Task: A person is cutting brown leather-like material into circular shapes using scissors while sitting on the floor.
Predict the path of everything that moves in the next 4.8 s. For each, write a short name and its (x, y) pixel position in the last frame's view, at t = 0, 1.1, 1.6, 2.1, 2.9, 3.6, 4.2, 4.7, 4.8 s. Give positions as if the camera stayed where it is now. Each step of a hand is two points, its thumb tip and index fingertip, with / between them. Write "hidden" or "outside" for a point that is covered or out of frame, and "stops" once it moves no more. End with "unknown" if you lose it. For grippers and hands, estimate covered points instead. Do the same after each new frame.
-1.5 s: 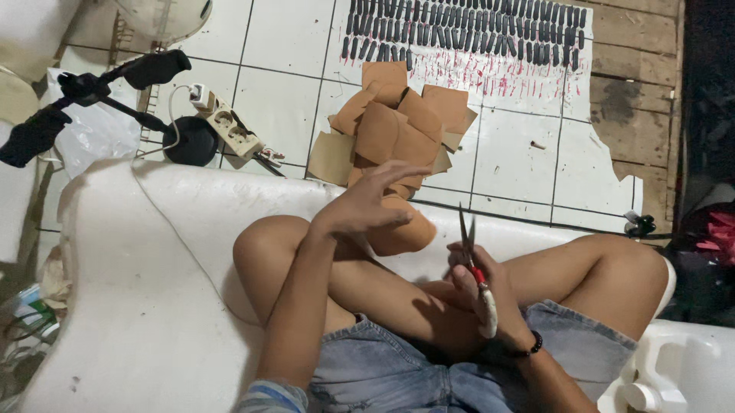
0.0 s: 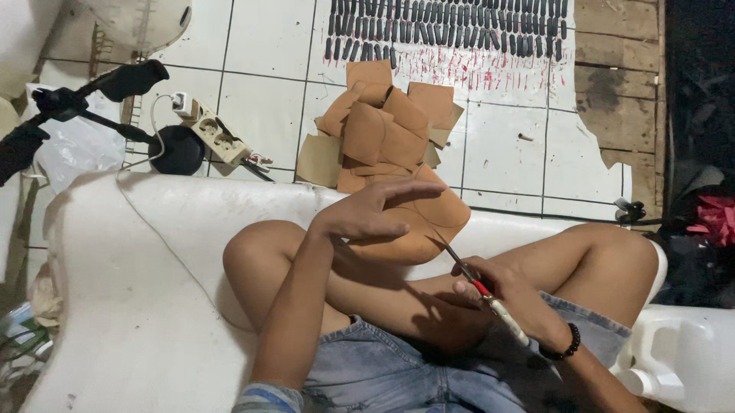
red-handled scissors: (478, 287) (476, 289) (475, 288) (474, 287) (477, 280) (472, 271) (469, 277) (479, 280) (480, 269)
brown leather piece with traced circle: (396, 236) (398, 241) (400, 247) (405, 254) (407, 239) (410, 247) (403, 252) (363, 218) (393, 223)
brown leather square: (443, 210) (442, 216) (446, 223) (453, 227) (447, 208) (455, 218) (444, 217) (332, 96) (332, 96)
left hand: (403, 229)/(437, 188) (401, 235)/(443, 196) (411, 242)/(446, 199) (419, 252)/(453, 210) (414, 237)/(444, 202) (423, 249)/(454, 206) (416, 250)/(452, 196) (370, 206)/(389, 164) (398, 214)/(414, 172)
right hand: (453, 285)/(451, 270) (455, 287)/(456, 287) (453, 286)/(455, 288) (455, 288)/(452, 283) (460, 280)/(453, 278) (453, 271)/(457, 274) (448, 278)/(451, 269) (461, 275)/(455, 273) (458, 265)/(453, 255)

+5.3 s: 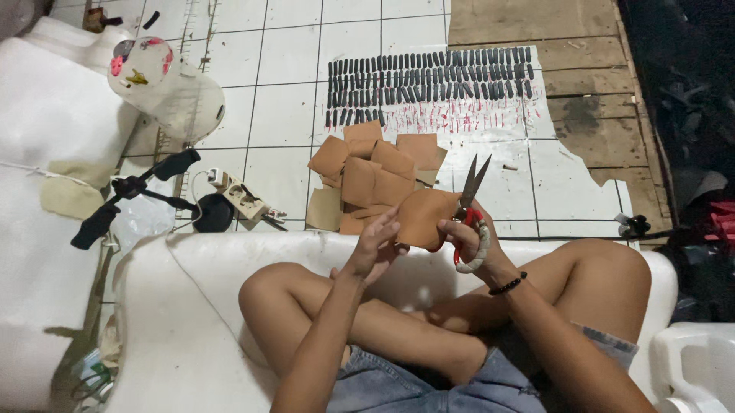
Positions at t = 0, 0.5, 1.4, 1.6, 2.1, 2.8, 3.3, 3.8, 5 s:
red-handled scissors: (470, 215) (455, 216) (449, 227) (450, 229) (449, 225) (439, 249) stops
brown leather piece with traced circle: (425, 218) (411, 219) (409, 232) (411, 234) (409, 231) (388, 214) stops
left hand: (400, 226)/(400, 203) (401, 222)/(390, 178) (406, 239)/(417, 221) (407, 236)/(418, 217) (404, 232)/(411, 202) (394, 221)/(385, 189) stops
right hand: (437, 223)/(444, 206) (430, 227)/(433, 207) (427, 240)/(428, 219) (430, 240)/(430, 220) (425, 237)/(426, 222) (425, 244)/(420, 253) stops

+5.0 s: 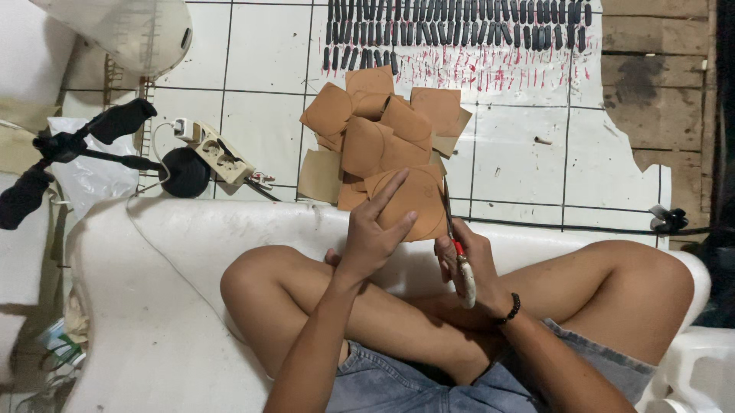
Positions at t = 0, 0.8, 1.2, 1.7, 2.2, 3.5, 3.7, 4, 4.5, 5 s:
brown leather piece with traced circle: (407, 205) (401, 209) (399, 209) (396, 211) (399, 216) (397, 215) (400, 212) (417, 188) (403, 186) (414, 193)
left hand: (413, 216)/(405, 173) (408, 217)/(409, 181) (407, 219)/(416, 194) (404, 219)/(415, 193) (406, 224)/(419, 198) (393, 223)/(409, 199) (393, 216)/(401, 193) (376, 213)/(379, 171) (404, 195)/(399, 196) (416, 202)/(416, 212)
right hand: (440, 235)/(435, 248) (437, 243)/(437, 250) (437, 244)/(436, 247) (435, 247)/(435, 239) (438, 247)/(437, 240) (433, 250)/(433, 243) (438, 247)/(435, 242) (448, 228)/(435, 227) (436, 238)/(429, 231) (443, 233)/(434, 232)

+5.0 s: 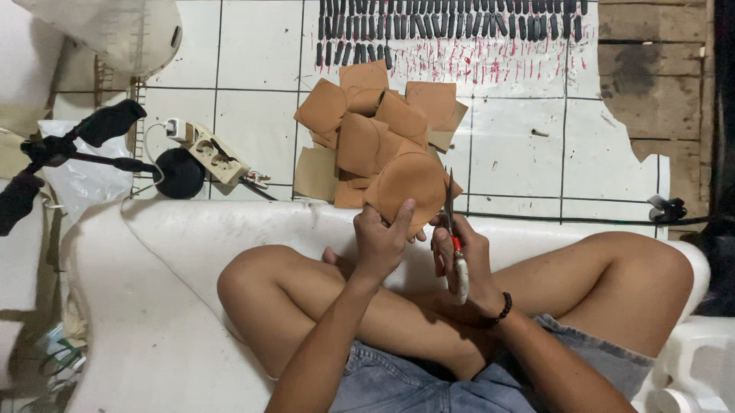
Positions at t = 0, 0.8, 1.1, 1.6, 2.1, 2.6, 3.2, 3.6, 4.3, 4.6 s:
red-handled scissors: (455, 241) (457, 240) (456, 242) (458, 242) (457, 242) (456, 244) (457, 244) (470, 228) (448, 248) (450, 243)
brown leather piece with traced circle: (410, 189) (411, 191) (408, 190) (409, 194) (408, 196) (404, 196) (394, 195) (420, 221) (394, 195) (403, 200)
left hand: (412, 199)/(412, 209) (410, 199)/(409, 211) (407, 199)/(403, 204) (407, 204)/(402, 210) (406, 207)/(401, 206) (404, 205)/(394, 207) (393, 202)/(385, 204) (411, 221)/(407, 222) (397, 191)/(392, 194) (402, 194)/(393, 200)
right hand: (439, 229)/(431, 228) (442, 230)/(435, 230) (439, 235)/(436, 232) (440, 234)/(436, 230) (440, 234)/(438, 230) (439, 235)/(439, 232) (439, 237)/(439, 232) (451, 222)/(444, 224) (431, 242)/(423, 240) (433, 236)/(425, 243)

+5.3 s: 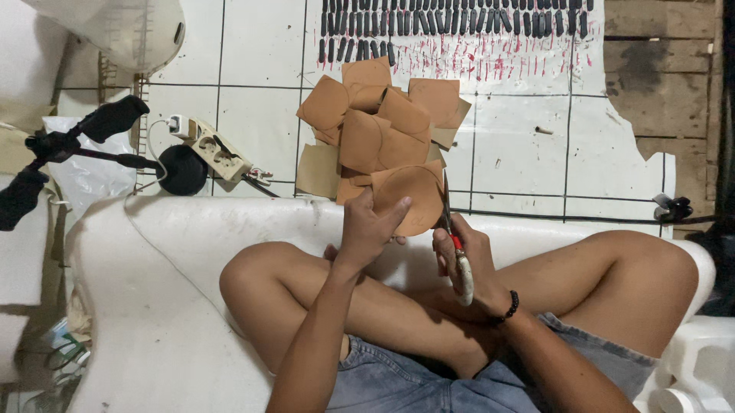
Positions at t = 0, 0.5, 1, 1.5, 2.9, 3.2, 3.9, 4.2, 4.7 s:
brown leather piece with traced circle: (409, 200) (403, 201) (398, 201) (395, 181) (405, 188) (409, 191) stops
left hand: (412, 196)/(399, 202) (404, 196)/(397, 196) (402, 198)/(392, 188) (404, 195)/(408, 201) (413, 197)/(414, 219) (415, 201)/(415, 224) (412, 202)/(410, 229) stops

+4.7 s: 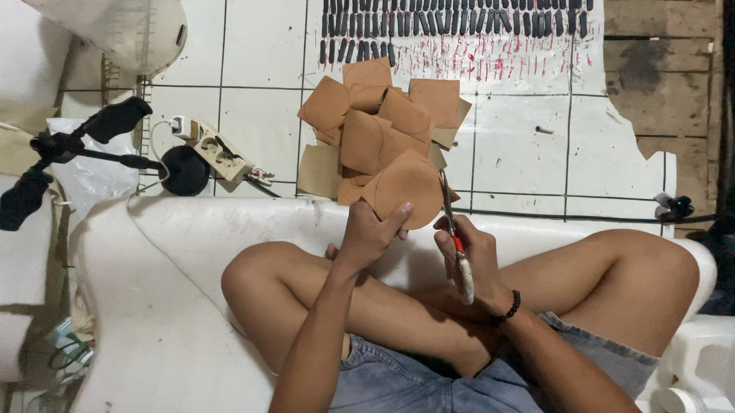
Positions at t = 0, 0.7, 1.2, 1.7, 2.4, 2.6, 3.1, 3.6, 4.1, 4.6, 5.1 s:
left hand: (408, 206)/(405, 228) (411, 204)/(401, 225) (402, 201)/(393, 211) (398, 196)/(389, 202) (405, 194)/(396, 195) (407, 196)/(399, 195) (406, 196)/(399, 195) (399, 196)/(392, 188) (390, 197)/(384, 173) (416, 205)/(413, 230) (419, 201)/(413, 227)

